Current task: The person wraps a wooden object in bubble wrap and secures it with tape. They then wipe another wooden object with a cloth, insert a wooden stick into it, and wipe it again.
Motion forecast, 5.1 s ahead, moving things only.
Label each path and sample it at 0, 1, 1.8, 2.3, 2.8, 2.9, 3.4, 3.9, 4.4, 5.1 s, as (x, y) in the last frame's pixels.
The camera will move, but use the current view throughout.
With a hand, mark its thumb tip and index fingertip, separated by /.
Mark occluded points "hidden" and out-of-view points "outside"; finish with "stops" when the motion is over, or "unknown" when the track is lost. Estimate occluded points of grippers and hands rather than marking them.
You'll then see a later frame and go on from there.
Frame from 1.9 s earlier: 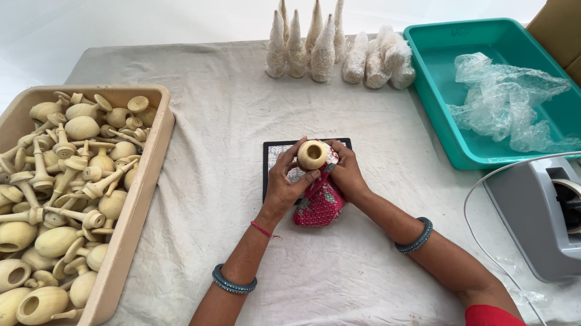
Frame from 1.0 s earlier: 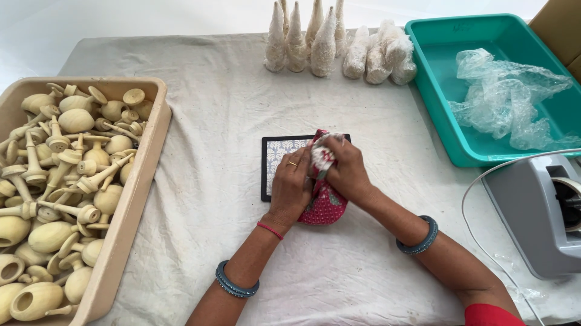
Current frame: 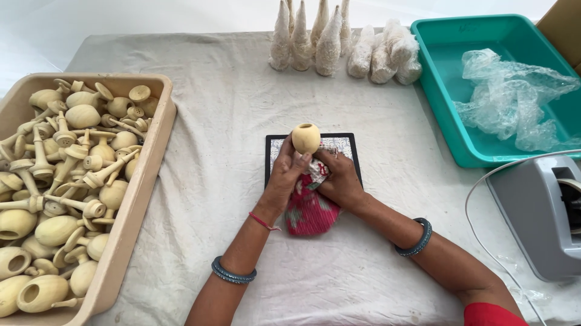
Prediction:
hollow wooden bulb base: (306, 140) (311, 156) (322, 155) (325, 150) stops
red floral cloth: (311, 199) (437, 207) (437, 207) (437, 207) (437, 207) (437, 207) (437, 207) (437, 229) (348, 206) (340, 225)
turned wooden stick with knob end: hidden hidden hidden (78, 148) (251, 145) (268, 148) (315, 170) (320, 178) (320, 176) (323, 182)
left hand: (310, 154)/(306, 130) (319, 169)/(306, 140) (178, 102)/(166, 87) (82, 161)/(68, 147) (256, 154)/(255, 127) (280, 153)/(276, 146) (319, 177)/(318, 166) (323, 183)/(320, 176) (327, 183)/(327, 178) (336, 184)/(335, 183)
right hand: (310, 176)/(309, 154) (445, 192)/(447, 154) (322, 166)/(319, 133) (323, 167)/(332, 121) (322, 163)/(334, 126) (330, 151)/(339, 121) (401, 226)/(415, 192) (443, 231)/(448, 217) (347, 203)/(341, 174) (349, 203)/(340, 186)

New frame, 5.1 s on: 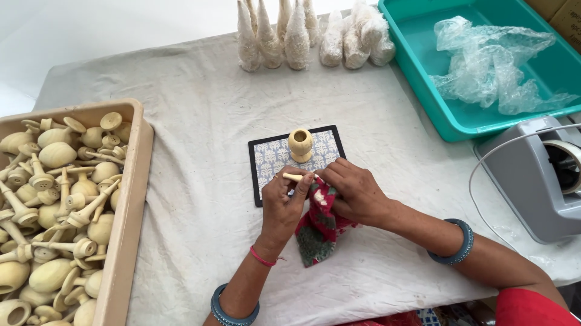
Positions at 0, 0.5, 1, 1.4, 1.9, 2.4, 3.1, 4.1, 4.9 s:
hollow wooden bulb base: (300, 144) (300, 144) (300, 144) (300, 144) (300, 144) (297, 142) (295, 137) stops
red floral cloth: (320, 217) (331, 221) (349, 187) (336, 198) (408, 141) stops
turned wooden stick with knob end: (298, 177) (305, 174) (306, 178) (311, 189) (311, 160) (303, 113) (296, 115) stops
left hand: (311, 177)/(310, 176) (308, 179)/(312, 168) (304, 176)/(315, 172) (318, 184)/(315, 172) (313, 172)/(309, 168) (315, 153)/(275, 116) (313, 142)/(297, 122) stops
right hand: (329, 193)/(318, 176) (328, 187)/(316, 176) (366, 146)/(355, 141) (332, 166)/(339, 164) (319, 175)/(313, 154) (303, 116)/(303, 112) (296, 120)/(298, 117) (288, 123)/(294, 115) (293, 134)/(284, 120)

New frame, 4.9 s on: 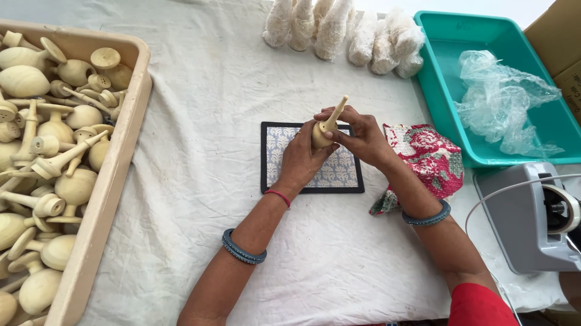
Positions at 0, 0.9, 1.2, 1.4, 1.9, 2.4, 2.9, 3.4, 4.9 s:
hollow wooden bulb base: (322, 136) (308, 137) (310, 141) (312, 141) (330, 154) (331, 147) (323, 153) (327, 150) (324, 144)
red floral cloth: (425, 161) (425, 161) (426, 168) (406, 149) (352, 160) (346, 157) (347, 162) (339, 171) (339, 171)
turned wooden stick with knob end: (335, 115) (304, 99) (308, 102) (312, 101) (345, 112) (351, 115) (335, 118) (342, 113) (331, 111)
left hand: (341, 147)/(321, 123) (326, 146)/(309, 115) (331, 151)/(316, 123) (337, 153)/(316, 117) (342, 166)/(313, 112) (335, 158)/(320, 116) (330, 148)/(318, 119) (306, 137)/(317, 123) (332, 156)/(323, 127)
right hand: (326, 135)/(319, 118) (401, 196)/(420, 156) (431, 188)/(436, 172) (404, 166)/(417, 145) (354, 141)/(344, 126) (336, 150)/(345, 130) (341, 151)/(337, 140) (318, 170)/(333, 144) (323, 163)/(327, 145)

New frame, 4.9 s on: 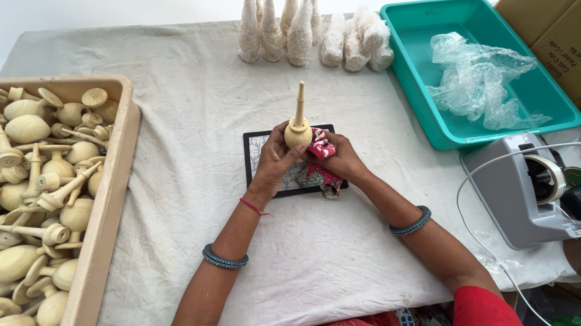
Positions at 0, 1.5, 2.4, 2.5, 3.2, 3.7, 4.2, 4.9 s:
hollow wooden bulb base: (298, 137) (298, 144) (296, 140) (294, 139) (295, 141) (298, 143) (299, 151) (299, 153)
red floral cloth: (320, 160) (316, 155) (316, 159) (314, 161) (315, 165) (390, 164) stops
turned wooden stick with knob end: (300, 105) (280, 131) (279, 137) (278, 129) (285, 108) (307, 114) (312, 121) (314, 126)
left hand: (305, 147)/(297, 122) (314, 152)/(290, 119) (301, 154)/(293, 118) (299, 152)/(288, 115) (304, 150)/(296, 128) (311, 152)/(295, 118) (322, 156)/(299, 137) (317, 159)/(298, 142)
right hand: (304, 155)/(307, 138) (305, 154)/(311, 130) (308, 152)/(306, 129) (307, 157)/(306, 129) (301, 160)/(312, 148) (329, 133)/(331, 100) (301, 132)/(292, 126) (301, 137)/(289, 131)

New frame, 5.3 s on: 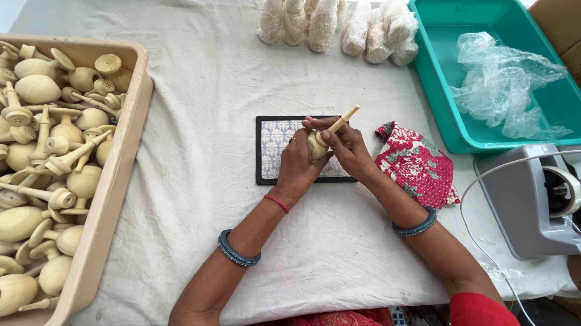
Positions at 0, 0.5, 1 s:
hollow wooden bulb base: (316, 147) (322, 139) (326, 135)
turned wooden stick with knob end: (339, 124) (350, 109) (350, 102)
right hand: (323, 131)/(311, 123) (338, 124)/(328, 110) (321, 146)/(327, 105)

